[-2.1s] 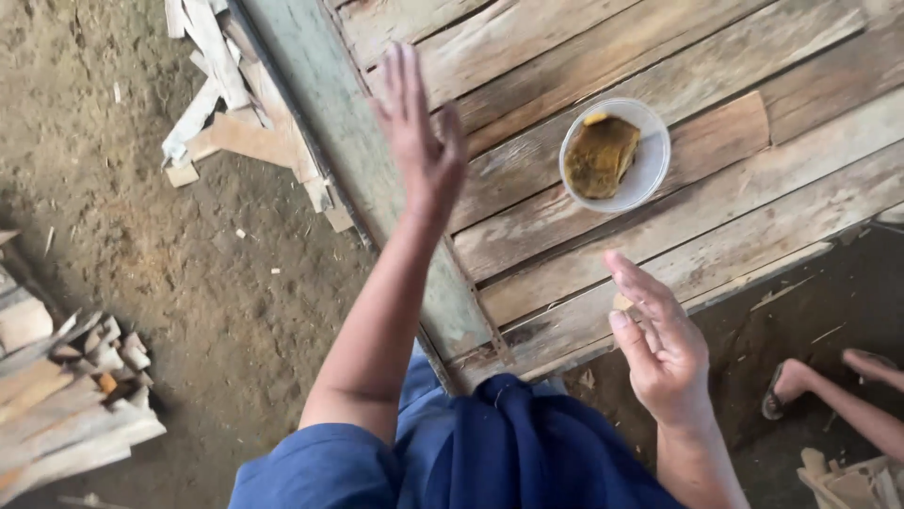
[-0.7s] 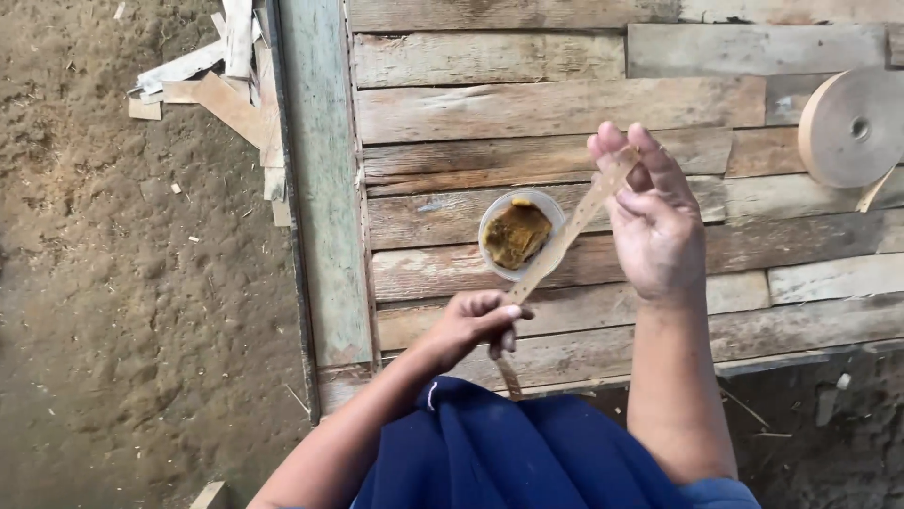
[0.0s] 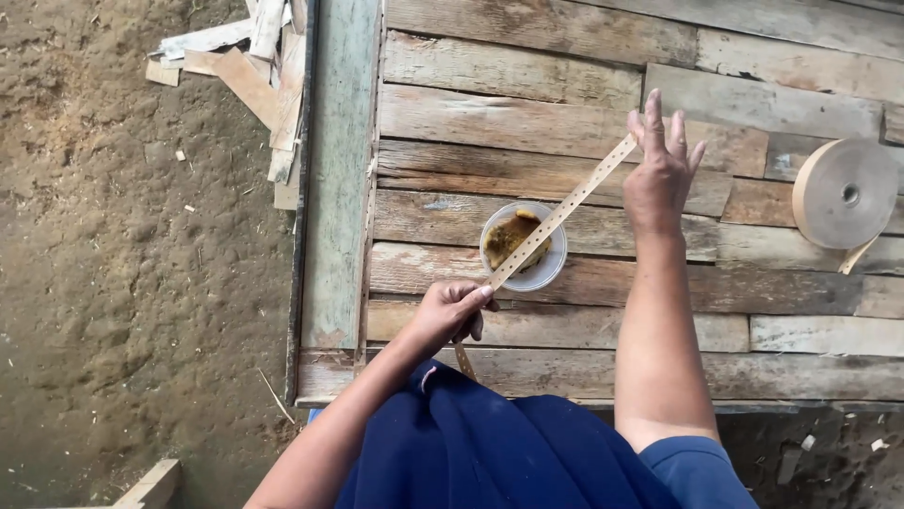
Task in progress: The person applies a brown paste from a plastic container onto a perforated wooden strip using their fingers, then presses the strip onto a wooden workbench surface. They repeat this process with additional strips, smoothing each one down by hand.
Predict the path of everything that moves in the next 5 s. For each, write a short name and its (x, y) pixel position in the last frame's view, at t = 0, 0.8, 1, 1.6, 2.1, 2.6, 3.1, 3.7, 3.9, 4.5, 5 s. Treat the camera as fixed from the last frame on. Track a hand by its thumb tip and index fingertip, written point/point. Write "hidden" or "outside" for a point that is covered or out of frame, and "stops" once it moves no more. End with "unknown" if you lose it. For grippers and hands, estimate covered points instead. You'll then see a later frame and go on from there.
perforated brown tape strip: (554, 222) (553, 247) (617, 202) (566, 179) (500, 295) (312, 471) outside (649, 473) (800, 416) (718, 218) (650, 178)
left hand: (489, 289)/(498, 309) (519, 303)/(531, 313) (496, 317)/(503, 335) (500, 271)/(504, 292) (521, 400)/(498, 472) unknown
right hand: (655, 162)/(655, 90) (601, 173)/(589, 173) (745, 69)/(735, 93) (513, 288)/(492, 251) (500, 283)/(491, 247) (512, 294)/(490, 251) outside/(434, 459) (696, 508)/(671, 476) (794, 439)/(789, 391) (719, 325)/(725, 327) (643, 282)/(646, 285)

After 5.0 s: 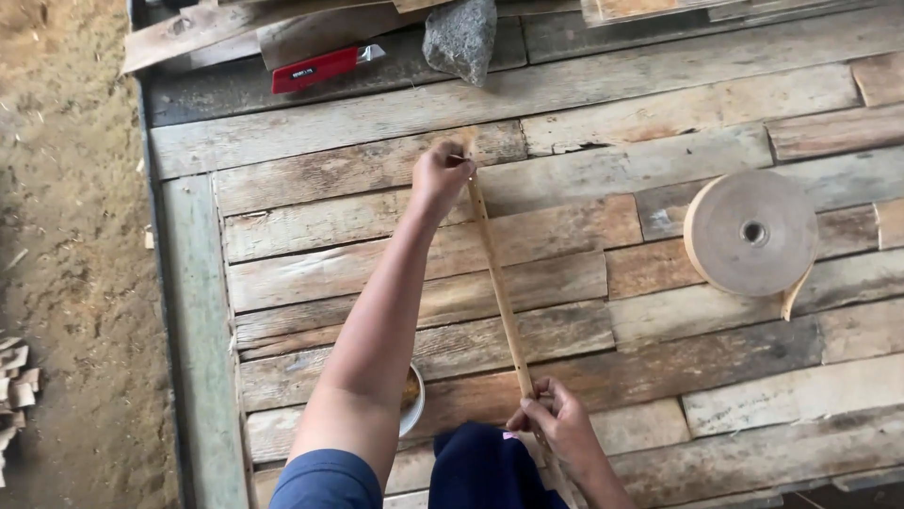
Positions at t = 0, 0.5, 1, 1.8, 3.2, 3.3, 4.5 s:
perforated brown tape strip: (500, 287) (500, 281) (500, 286) (499, 288) (487, 247) (487, 249) (494, 266)
left hand: (468, 166)/(468, 157) (479, 155)/(471, 149) (476, 159)/(470, 150) (476, 155)/(467, 148) (456, 102)/(460, 92) (460, 109)/(466, 99) (477, 179)/(480, 148)
right hand: (522, 399)/(527, 400) (518, 403)/(522, 403) (517, 407)/(519, 404) (517, 407)/(516, 403) (506, 363)/(511, 370) (504, 361)/(508, 369) (508, 353)/(517, 365)

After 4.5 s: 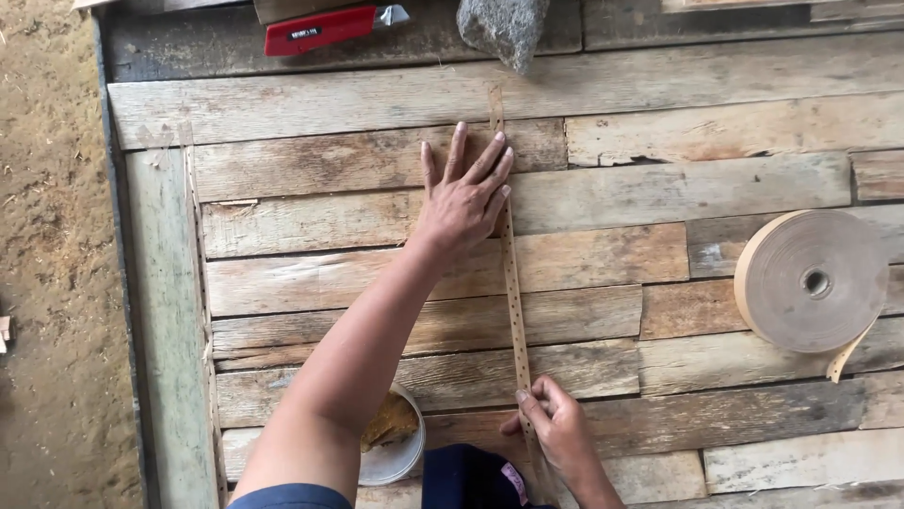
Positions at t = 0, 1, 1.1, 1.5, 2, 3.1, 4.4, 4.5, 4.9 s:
perforated brown tape strip: (514, 297) (515, 309) (516, 312) (519, 323) (521, 342) (526, 377) (537, 428) (538, 430) (531, 434)
left hand: (506, 192)/(513, 153) (504, 228)/(528, 187) (512, 233)/(522, 204) (530, 270)/(520, 203) (532, 304)/(526, 234) (532, 327)/(535, 266) (533, 401)/(536, 350) (537, 413)/(537, 350) (535, 420)/(534, 352)
right hand: (519, 395)/(528, 410) (514, 392)/(521, 407) (512, 392)/(516, 404) (513, 392)/(515, 403) (517, 393)/(517, 401) (529, 451)/(520, 464) (535, 456)/(524, 475) (534, 458)/(523, 477) (521, 461)/(527, 474)

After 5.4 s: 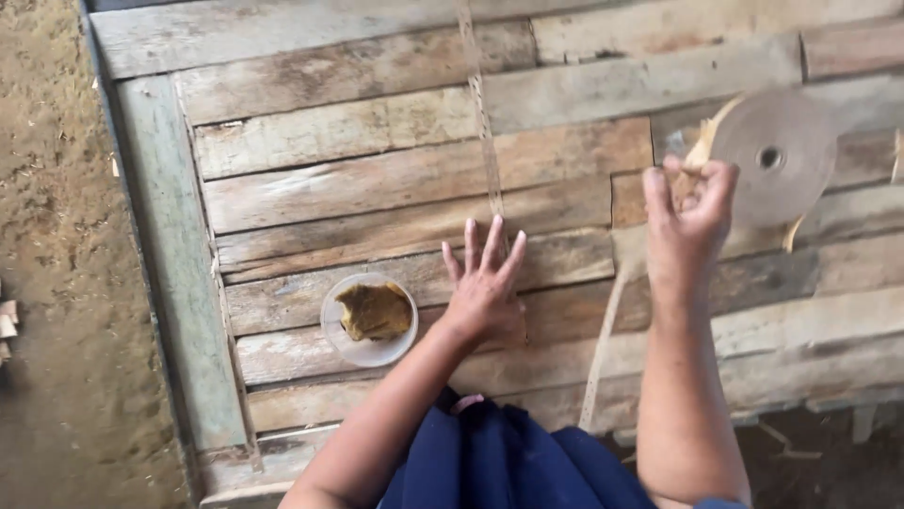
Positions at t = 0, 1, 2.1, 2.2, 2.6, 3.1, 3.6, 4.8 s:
perforated brown tape strip: (610, 318) (519, 14) (548, 230) (550, 234) (556, 256) (559, 249) (563, 292) (558, 214)
left hand: (526, 306)/(521, 234) (498, 167)/(478, 110) (499, 165)/(463, 109) (499, 166)/(463, 108) (500, 168)/(464, 108) (500, 172)/(463, 104) (498, 176)/(484, 121) (507, 218)/(496, 155)
right hand: (648, 173)/(684, 171) (460, 53)/(521, 18) (465, 84)/(521, 34) (465, 92)/(522, 41) (463, 95)/(522, 46) (477, 137)/(525, 83) (487, 184)/(527, 157) (499, 309)/(541, 259)

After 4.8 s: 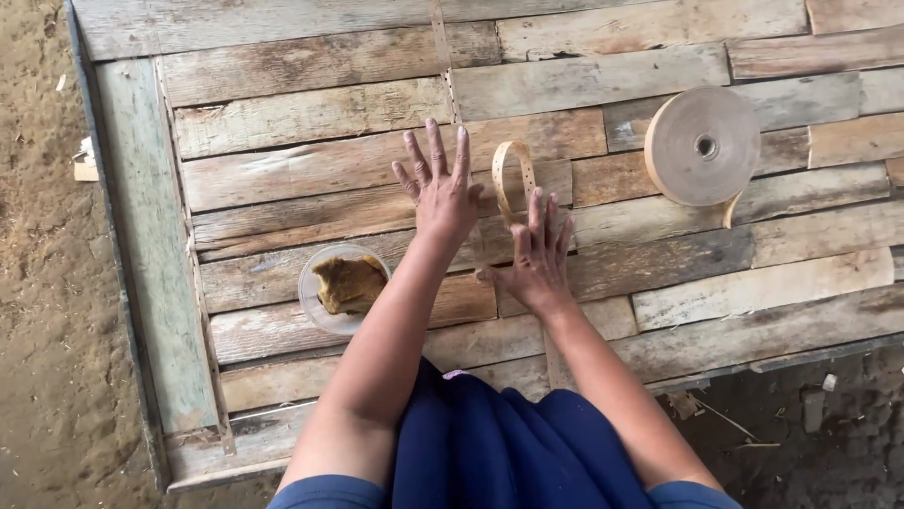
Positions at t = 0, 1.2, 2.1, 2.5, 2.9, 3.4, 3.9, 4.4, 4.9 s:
perforated brown tape strip: (523, 184) (380, 273) (165, 503) (439, 423) (521, 394) (512, 345) (509, 321) (504, 319) (510, 332)
left hand: (477, 192)/(465, 130) (352, 358)/(367, 364) outside (432, 485)/(443, 421) (506, 348)/(512, 335) (499, 276)/(497, 268) (502, 253)/(506, 246) (491, 244)/(485, 228) (503, 280)/(505, 257)
right hand: (470, 274)/(508, 227) (454, 205)/(430, 166) (368, 347)/(326, 296) (426, 426)/(425, 356) (543, 434)/(536, 417) (525, 398)/(523, 390) (514, 366)/(512, 364) stops

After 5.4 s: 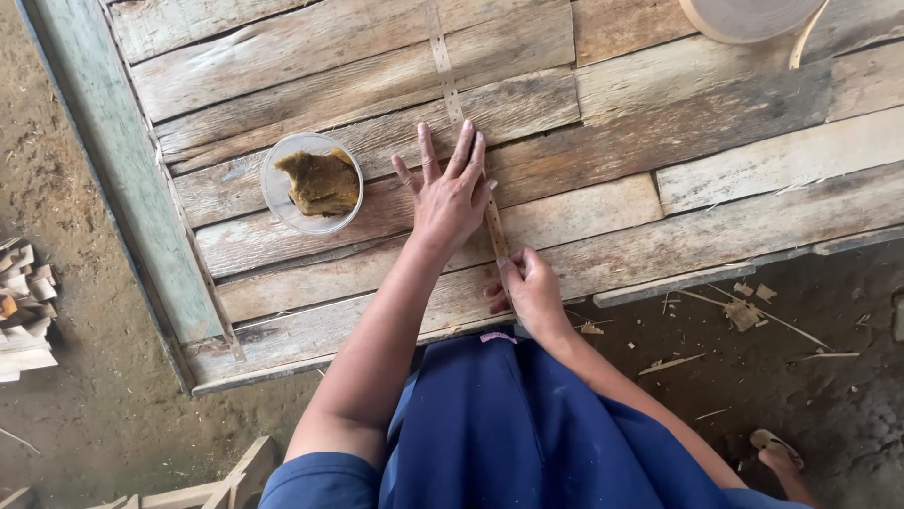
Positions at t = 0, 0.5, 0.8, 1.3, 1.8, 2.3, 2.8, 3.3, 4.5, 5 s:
perforated brown tape strip: (496, 233) (500, 242) (500, 250) (504, 265) (508, 293) (531, 317) (535, 316) (536, 265) (564, 244) (572, 254)
left hand: (492, 187)/(485, 139) (498, 204)/(494, 172) (502, 235)/(494, 173) (511, 240)/(512, 209) (511, 275)/(507, 210) (509, 277)/(506, 211) (503, 276)/(494, 205) (504, 274)/(488, 201) (559, 122)/(542, 68) (538, 111)/(517, 52)
right hand: (501, 262)/(501, 269) (501, 259)/(500, 270) (500, 262)/(499, 275) (506, 279)/(505, 285) (502, 283)/(502, 291) (520, 294)/(521, 298) (475, 178)/(516, 136) (455, 148)/(509, 95) (581, 236)/(564, 230) (591, 247)/(576, 233)

